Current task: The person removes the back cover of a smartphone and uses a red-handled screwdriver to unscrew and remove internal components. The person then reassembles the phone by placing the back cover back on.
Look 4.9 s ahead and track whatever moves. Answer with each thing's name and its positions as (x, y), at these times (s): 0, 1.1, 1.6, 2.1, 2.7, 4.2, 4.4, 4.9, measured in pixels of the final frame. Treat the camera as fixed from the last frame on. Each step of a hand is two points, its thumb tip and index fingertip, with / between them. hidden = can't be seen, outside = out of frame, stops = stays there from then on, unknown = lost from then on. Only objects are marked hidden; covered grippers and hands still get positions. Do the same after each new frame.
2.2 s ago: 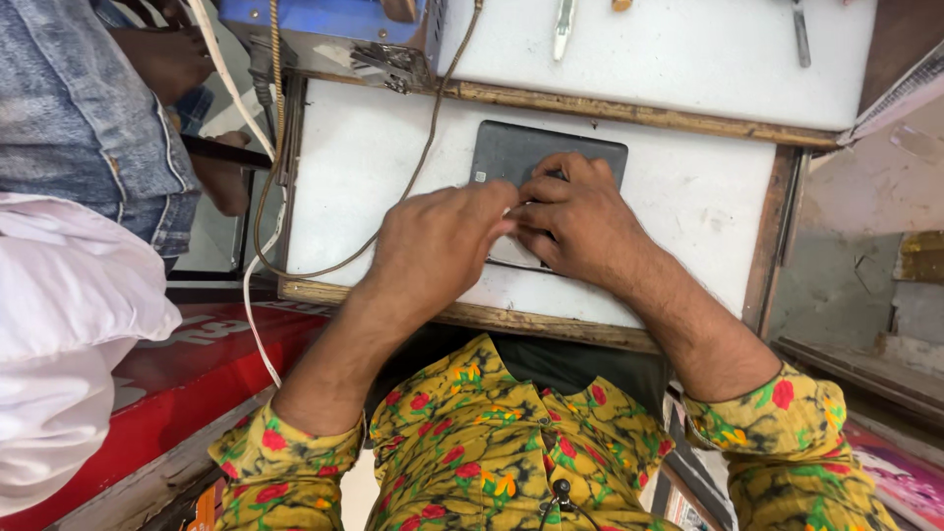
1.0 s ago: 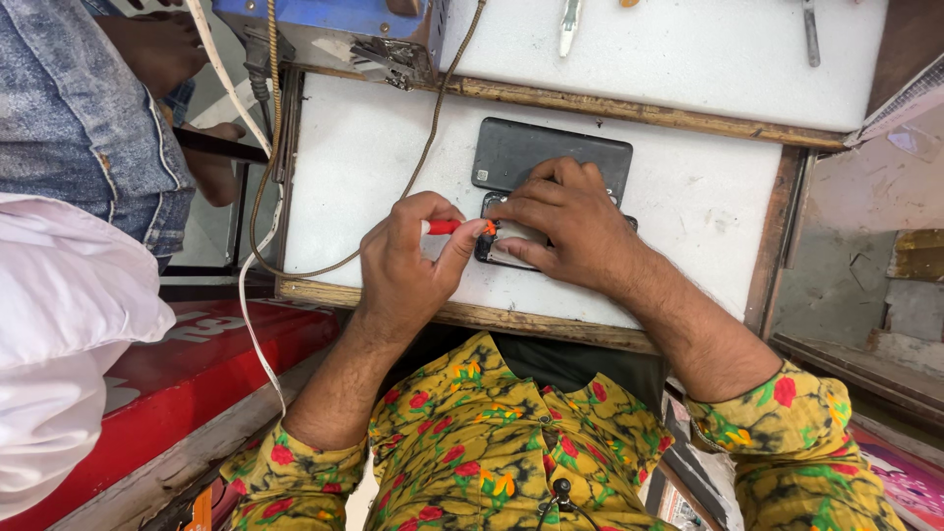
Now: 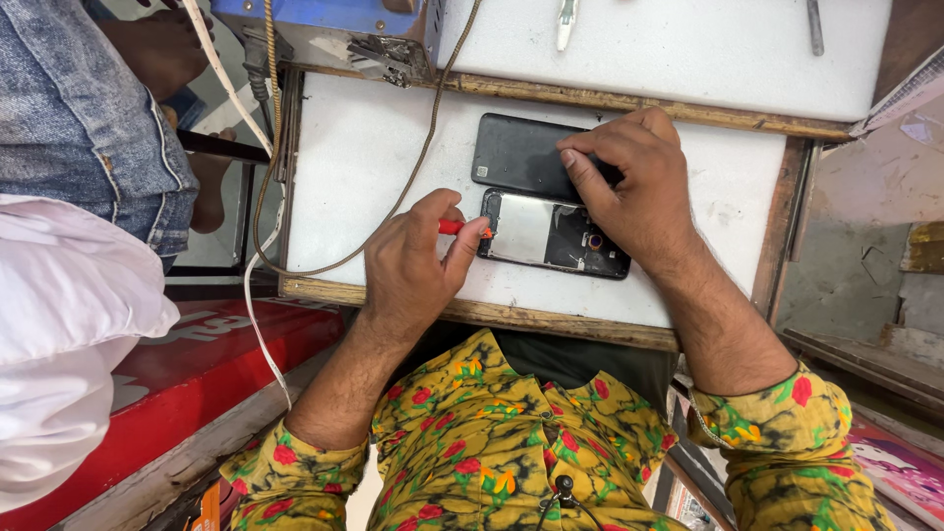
left hand: (485, 226)/(452, 192) (493, 246)/(508, 219) (500, 241)/(505, 208) (502, 230)/(499, 197) (496, 233)/(516, 207) (482, 240)/(460, 197) (485, 252)/(461, 208) (480, 280)/(509, 249)
right hand: (565, 157)/(567, 149) (556, 172)/(557, 161) (531, 240)/(525, 226) (527, 243)/(527, 225) (522, 238)/(528, 219) (537, 186)/(545, 177) (547, 178)/(567, 172) (580, 153)/(588, 147)

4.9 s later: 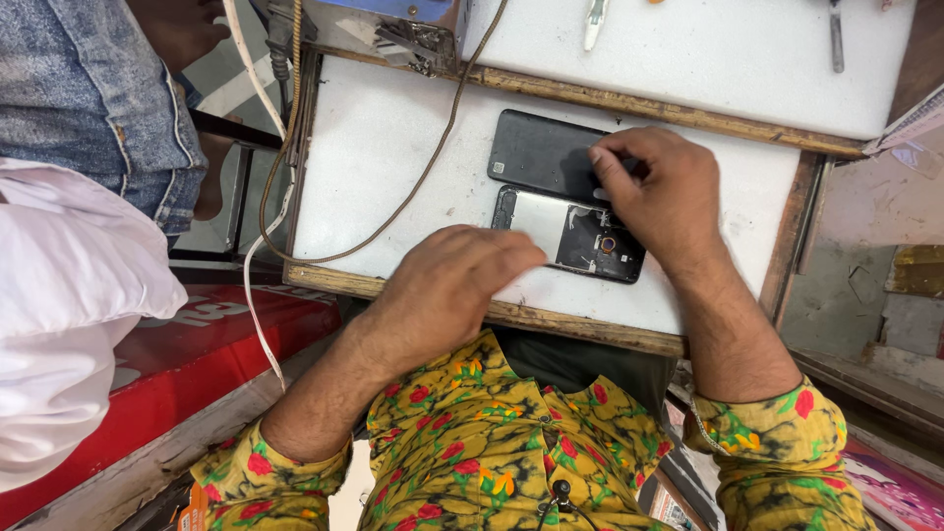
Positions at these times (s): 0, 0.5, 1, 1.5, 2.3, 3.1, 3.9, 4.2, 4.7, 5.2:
left hand: (491, 277)/(524, 247) (505, 267)/(524, 236) (496, 278)/(524, 251) (502, 256)/(498, 228) (505, 279)/(529, 252) (494, 265)/(530, 239) (503, 263)/(520, 231) (499, 260)/(527, 226) (513, 265)/(509, 239) (517, 249)/(497, 232)
right hand: (595, 157)/(602, 150) (632, 137)/(636, 128) (615, 186)/(606, 166) (607, 190)/(602, 171) (599, 208)/(592, 191) (595, 215)/(588, 201) (538, 251)/(529, 235) (533, 253)/(528, 234) stops

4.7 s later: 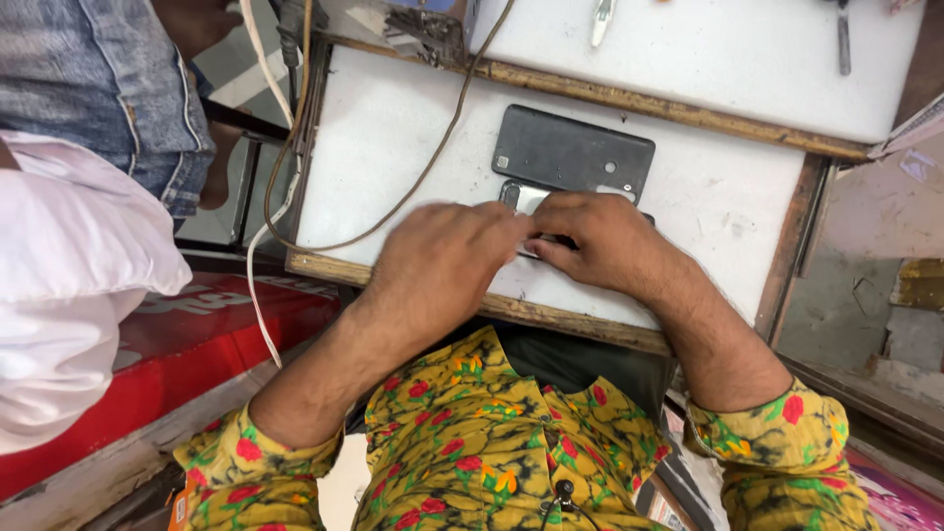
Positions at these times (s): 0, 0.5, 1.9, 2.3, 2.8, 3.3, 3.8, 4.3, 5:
red-handled screwdriver: hidden hidden hidden (477, 238) (432, 239) (441, 235) stops
left hand: (514, 259)/(511, 233) (518, 243)/(499, 225) (521, 253)/(516, 224) (501, 241)/(480, 211) (456, 231)/(429, 207) (460, 229)/(434, 210) (465, 226)/(438, 205) (466, 231)/(439, 209) (465, 235)/(441, 213)
right hand: (533, 251)/(526, 232) (532, 252)/(524, 232) (533, 253)/(531, 235) (527, 255)/(518, 237) (523, 264)/(514, 250) (518, 261)/(517, 249) (527, 251)/(528, 238) (513, 255)/(517, 245) (531, 258)/(525, 234)

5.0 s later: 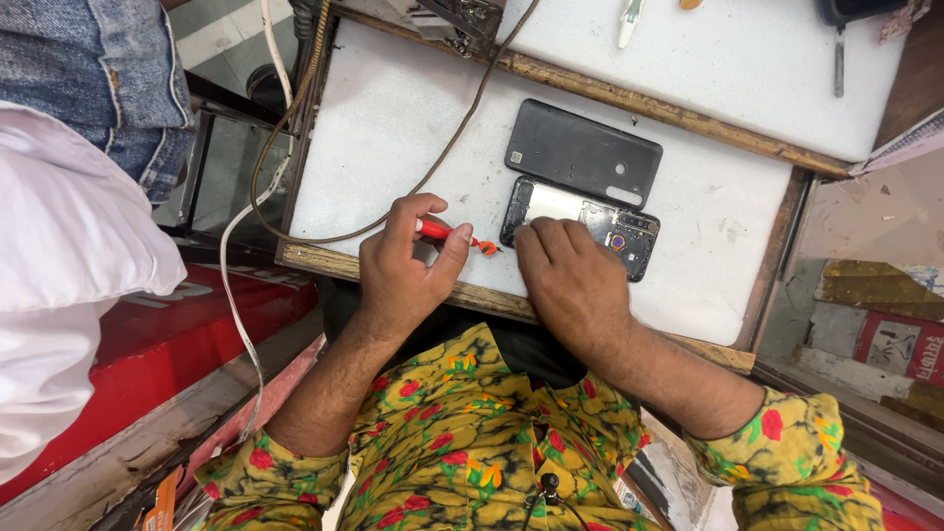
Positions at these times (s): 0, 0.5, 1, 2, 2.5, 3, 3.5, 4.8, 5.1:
red-handled screwdriver: (444, 233) (441, 232) (482, 227) hidden hidden hidden hidden (497, 153) (579, 219)
left hand: (464, 231)/(440, 207) (459, 228)/(433, 204) (487, 234)/(471, 190) (613, 228)/(683, 190) (646, 209)/(666, 175) (639, 204)/(654, 173) (626, 205)/(668, 177) (512, 152)/(480, 93) (588, 233)/(594, 179)
right hand: (530, 256)/(526, 232) (590, 152)/(601, 148) (681, 173)/(663, 160) (648, 201)/(639, 184) (635, 217)/(635, 193) (627, 218)/(632, 196) (628, 215)/(632, 199) (614, 172)/(608, 151) (646, 176)/(645, 162)

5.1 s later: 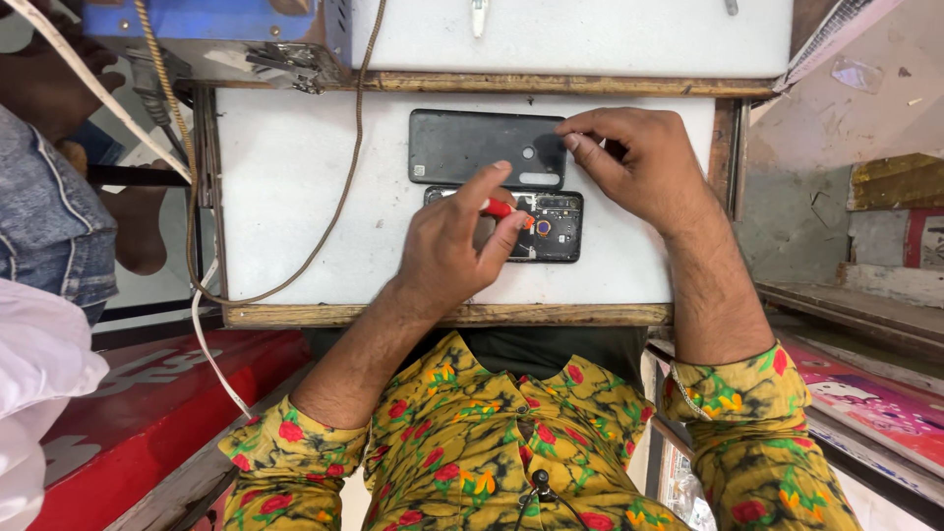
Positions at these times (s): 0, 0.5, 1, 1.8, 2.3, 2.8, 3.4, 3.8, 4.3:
left hand: (519, 219)/(496, 168) (531, 223)/(519, 178) (558, 227)/(544, 205) (543, 236)/(558, 203) (537, 225)/(569, 196) (553, 220)/(558, 184) (544, 224)/(550, 191) (536, 209)/(517, 168) (530, 211)/(509, 171)
right hand: (570, 145)/(565, 130) (579, 133)/(600, 141) (565, 160)/(583, 157) (569, 224)/(557, 200) (569, 226)/(557, 203) (566, 223)/(564, 202) (563, 224)/(553, 199) (554, 223)/(541, 195) (552, 226)/(537, 200)

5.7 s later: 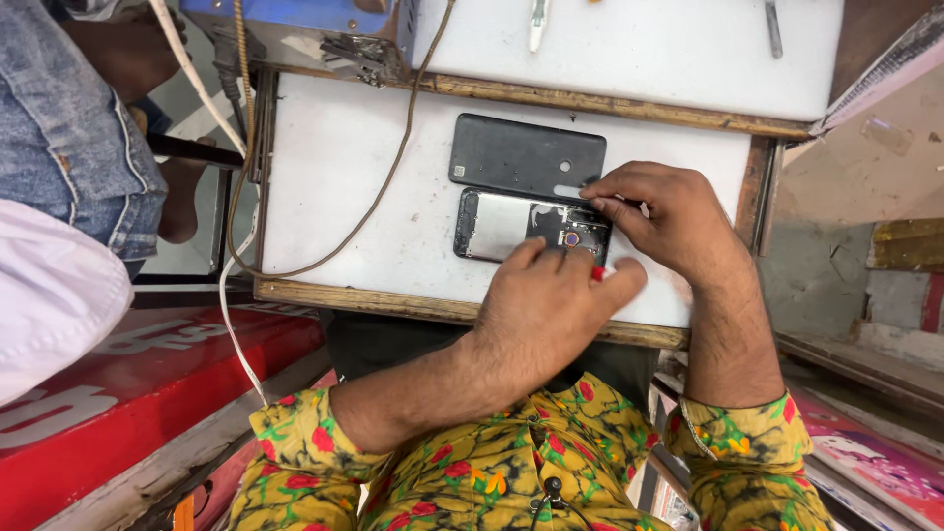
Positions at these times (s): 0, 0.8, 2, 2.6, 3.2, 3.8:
red-handled screwdriver: (596, 273) hidden hidden hidden hidden (529, 243)
left hand: (594, 282)/(617, 262) (584, 276)/(609, 254) (583, 285)/(613, 265) (572, 256)/(599, 239) (571, 269)/(605, 251) (550, 249)/(533, 217)
right hand: (599, 206)/(592, 193) (607, 256)/(598, 233) (599, 192)/(582, 170) (557, 161)/(542, 140) (614, 266)/(609, 250) (598, 267)/(596, 245)

